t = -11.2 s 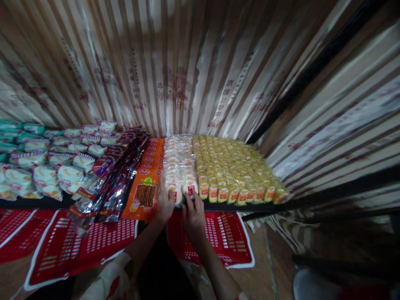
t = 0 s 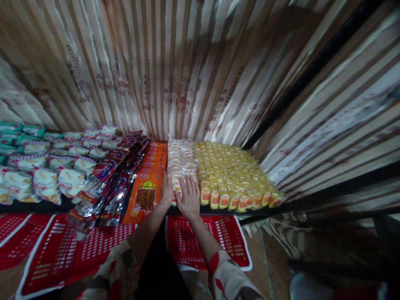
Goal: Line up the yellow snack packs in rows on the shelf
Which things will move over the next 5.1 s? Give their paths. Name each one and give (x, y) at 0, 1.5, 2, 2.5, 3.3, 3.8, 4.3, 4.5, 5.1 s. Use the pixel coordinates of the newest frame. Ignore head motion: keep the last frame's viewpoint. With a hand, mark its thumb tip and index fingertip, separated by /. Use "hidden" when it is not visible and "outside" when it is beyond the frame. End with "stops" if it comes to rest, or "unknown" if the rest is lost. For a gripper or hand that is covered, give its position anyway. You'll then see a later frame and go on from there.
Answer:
left hand: (170, 177)/(167, 171) (177, 210)/(175, 198) (180, 204)/(178, 196) (182, 202)/(180, 193) (183, 201)/(180, 193) (183, 201)/(181, 192) (183, 201)/(181, 193) (183, 202)/(181, 193) (182, 204)/(183, 195)
right hand: (177, 192)/(181, 179) (187, 212)/(187, 198) (196, 201)/(190, 193) (195, 186)/(192, 185) (193, 180)/(191, 181) (193, 179)/(190, 179) (192, 178)/(187, 177) (191, 176)/(188, 168) (194, 193)/(187, 186)

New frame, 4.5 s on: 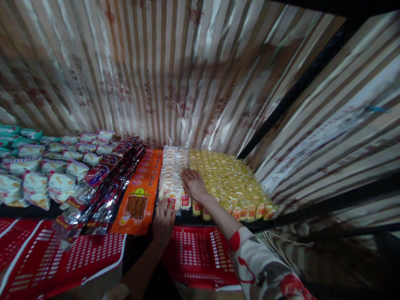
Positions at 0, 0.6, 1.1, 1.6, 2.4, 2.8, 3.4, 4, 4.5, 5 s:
left hand: (174, 210)/(173, 201) (174, 213)/(175, 203) (172, 215)/(174, 206) (172, 215)/(173, 204) (170, 216)/(174, 205) (170, 218)/(175, 206) (172, 218)/(175, 206) (163, 223)/(167, 210) (138, 215)/(142, 200) (137, 219)/(139, 205)
right hand: (184, 183)/(181, 175) (185, 202)/(178, 194) (185, 236)/(179, 226) (180, 217)/(174, 207) (180, 222)/(176, 210) (180, 224)/(177, 208) (181, 223)/(178, 208) (180, 220)/(177, 208) (177, 221)/(175, 212) (144, 216)/(140, 205)

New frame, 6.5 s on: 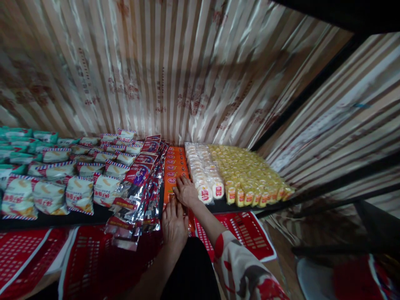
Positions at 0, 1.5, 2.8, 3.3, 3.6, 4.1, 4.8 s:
left hand: (184, 215)/(181, 201) (196, 221)/(186, 204) (197, 221)/(183, 201) (194, 225)/(187, 208) (190, 231)/(188, 212) (192, 257)/(197, 241) outside
right hand: (175, 186)/(177, 177) (187, 172)/(182, 172) (217, 219)/(210, 214) (207, 238)/(199, 231) (195, 244)/(192, 233) (200, 270)/(194, 259) outside

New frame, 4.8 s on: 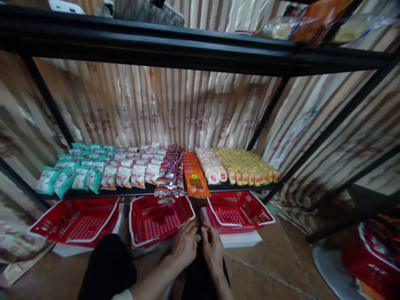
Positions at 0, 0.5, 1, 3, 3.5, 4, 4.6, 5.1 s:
left hand: (192, 237)/(199, 228) (153, 218)/(157, 213) (154, 194)/(154, 193) (177, 183)/(174, 173) (176, 182)/(175, 173) stops
right hand: (204, 229)/(203, 224) (183, 215)/(180, 218) unknown

